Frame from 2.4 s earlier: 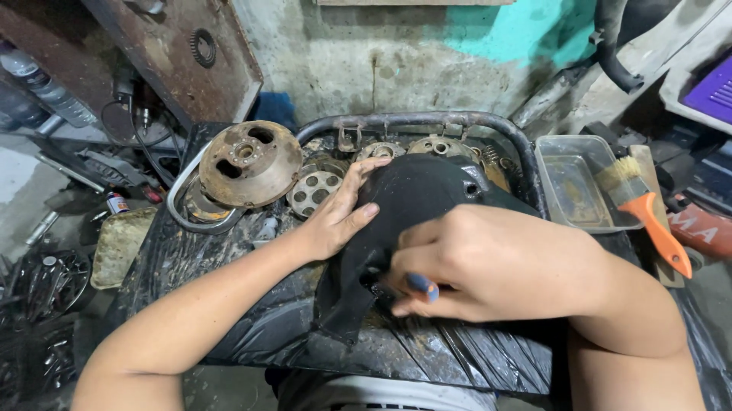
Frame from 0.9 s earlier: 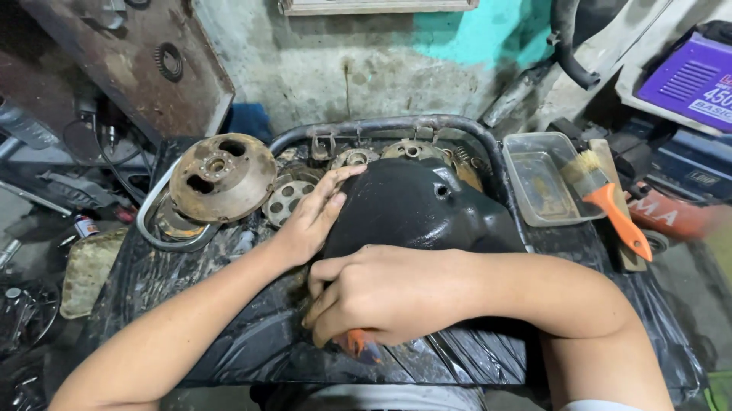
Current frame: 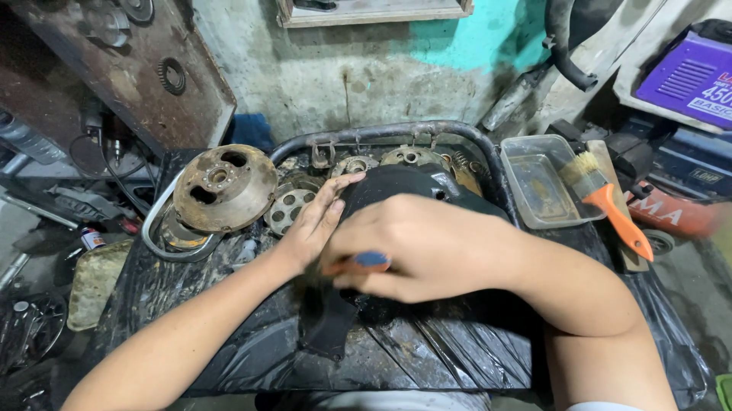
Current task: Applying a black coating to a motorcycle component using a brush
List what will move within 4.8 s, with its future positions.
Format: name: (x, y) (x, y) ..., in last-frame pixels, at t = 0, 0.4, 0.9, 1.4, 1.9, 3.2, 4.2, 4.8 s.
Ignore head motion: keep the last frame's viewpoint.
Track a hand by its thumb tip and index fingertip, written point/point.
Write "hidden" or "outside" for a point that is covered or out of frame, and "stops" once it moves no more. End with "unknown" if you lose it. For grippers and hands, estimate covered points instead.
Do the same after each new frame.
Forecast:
black plastic engine cover: (395, 192) (400, 240) (396, 232) (403, 232) (404, 232) stops
orange paintbrush with blue tip: (349, 265) (437, 182) (503, 212) (513, 149) (502, 139) (531, 167) (508, 136) (521, 154)
left hand: (341, 202)/(359, 177) (341, 205)/(361, 177) (339, 208)/(355, 181) (340, 200)/(347, 183) (330, 190)/(349, 190) (341, 197)/(355, 201) (341, 196)/(355, 193) (341, 197)/(355, 189)
right hand: (338, 284)/(332, 278) (414, 203)/(396, 189) (485, 249)/(455, 237) (492, 182)/(469, 162) (486, 169)/(463, 154) (515, 203)/(493, 198) (478, 174)/(466, 160) (500, 197)/(476, 183)

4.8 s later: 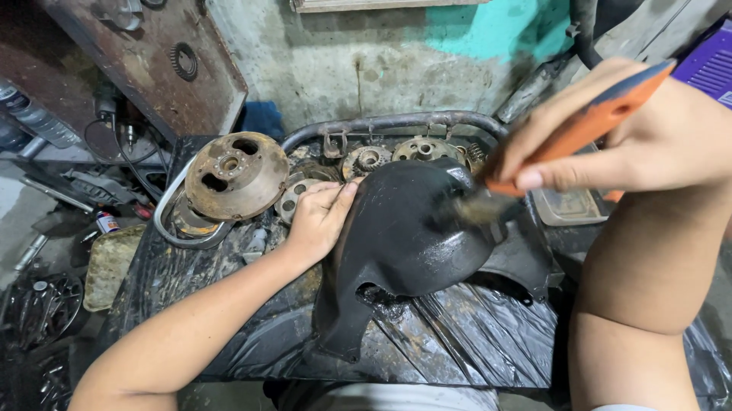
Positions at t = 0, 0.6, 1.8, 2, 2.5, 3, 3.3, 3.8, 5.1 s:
black plastic engine cover: (415, 232) (412, 232) (416, 233) (413, 234) (416, 233) (415, 233) (417, 232) (415, 235) (398, 216)
orange paintbrush with blue tip: (549, 148) (557, 174) (527, 147) (563, 176) (520, 128) (558, 147) (544, 136) (566, 133) (616, 79)
left hand: (353, 189)/(367, 180) (355, 188)/(368, 195) (355, 189)/(366, 201) (354, 188)/(364, 205) (354, 189)/(359, 209) (352, 192)/(364, 180) (352, 193)/(363, 182) (351, 214)/(367, 158) (319, 191)/(338, 194)
right hand: (524, 194)/(498, 178) (527, 211)/(503, 202) (504, 188)/(485, 186) (545, 216)/(524, 214) (494, 163)/(477, 154) (536, 184)/(514, 172) (517, 163)/(521, 160) (528, 166)/(518, 146) (657, 60)/(619, 47)

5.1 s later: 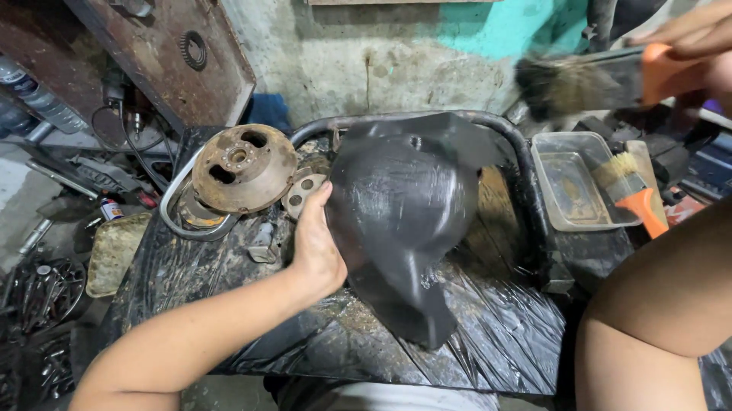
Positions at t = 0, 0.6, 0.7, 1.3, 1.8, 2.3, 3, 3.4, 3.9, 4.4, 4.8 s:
black plastic engine cover: (406, 211) (433, 234) (432, 237) (443, 201) (442, 194) (440, 271) (435, 203) (432, 214) (423, 213) (404, 220) (419, 212)
orange paintbrush with blue tip: (635, 78) (482, 188) (464, 212) (415, 278) (391, 270) (408, 237) (436, 303) (516, 243) (538, 232) (536, 167) (497, 243)
left hand: (328, 184)/(346, 188) (370, 198)/(401, 192) (374, 200)/(408, 197) (383, 211)/(385, 231) (363, 201)/(358, 235) (344, 197)/(405, 204) (371, 201)/(377, 226) (367, 199)/(388, 217) (352, 192)/(382, 191) (337, 188)/(341, 181) (352, 192)/(368, 185)
right hand: (679, 59)/(640, 44) (451, 200)/(436, 181) (433, 220)/(419, 195) (414, 296)/(442, 290) (388, 297)/(420, 286) (385, 239)/(386, 231) (454, 320)/(465, 300) (499, 279)/(470, 281) (518, 268)/(480, 261) (479, 182)/(453, 156) (487, 283)/(462, 277)

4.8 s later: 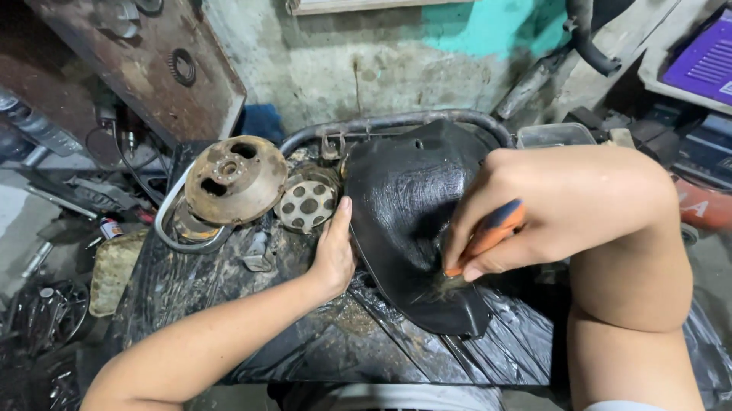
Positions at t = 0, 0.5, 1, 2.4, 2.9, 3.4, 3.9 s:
black plastic engine cover: (412, 217) (399, 210) (401, 239) (406, 211) (408, 205) (408, 215) (406, 213)
orange paintbrush with blue tip: (478, 244) (451, 230) (443, 221) (437, 295) (397, 303) (460, 239) (443, 305)
left hand: (344, 201)/(360, 193) (344, 202)/(361, 194) (345, 207)/(356, 202) (330, 193)/(350, 182) (336, 197)/(343, 186) (332, 194)/(349, 181) (330, 194)/(353, 183)
right hand: (470, 284)/(447, 279) (432, 263)/(413, 259) (408, 233)/(391, 220) (432, 326)/(461, 310) (401, 320)/(422, 309) (447, 264)/(482, 261) (464, 327)/(469, 311)

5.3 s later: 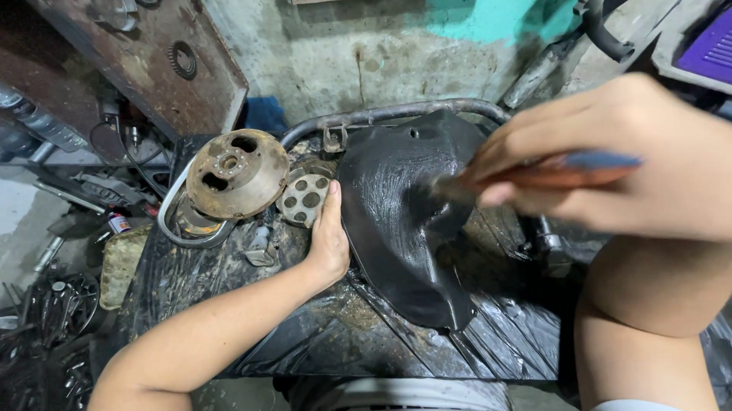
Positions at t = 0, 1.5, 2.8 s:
black plastic engine cover: (403, 208) (408, 208) (421, 206)
orange paintbrush with blue tip: (520, 178) (516, 214) (536, 188)
left hand: (329, 187)/(335, 179) (386, 232)/(388, 197) (360, 161)/(366, 191)
right hand: (487, 208)/(469, 184) (498, 248)/(474, 249) (515, 222)/(488, 193)

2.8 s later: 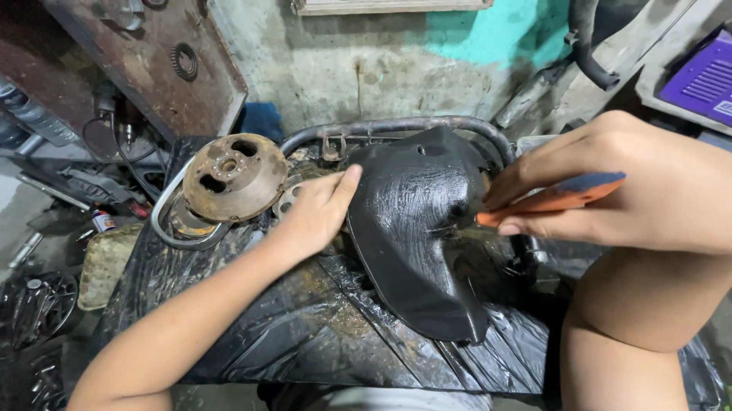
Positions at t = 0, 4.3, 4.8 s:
black plastic engine cover: (417, 217) (394, 196) (391, 181)
orange paintbrush with blue tip: (532, 204) hidden (539, 173)
left hand: (361, 170)/(364, 200) (380, 102)/(359, 100) (378, 94)/(371, 105)

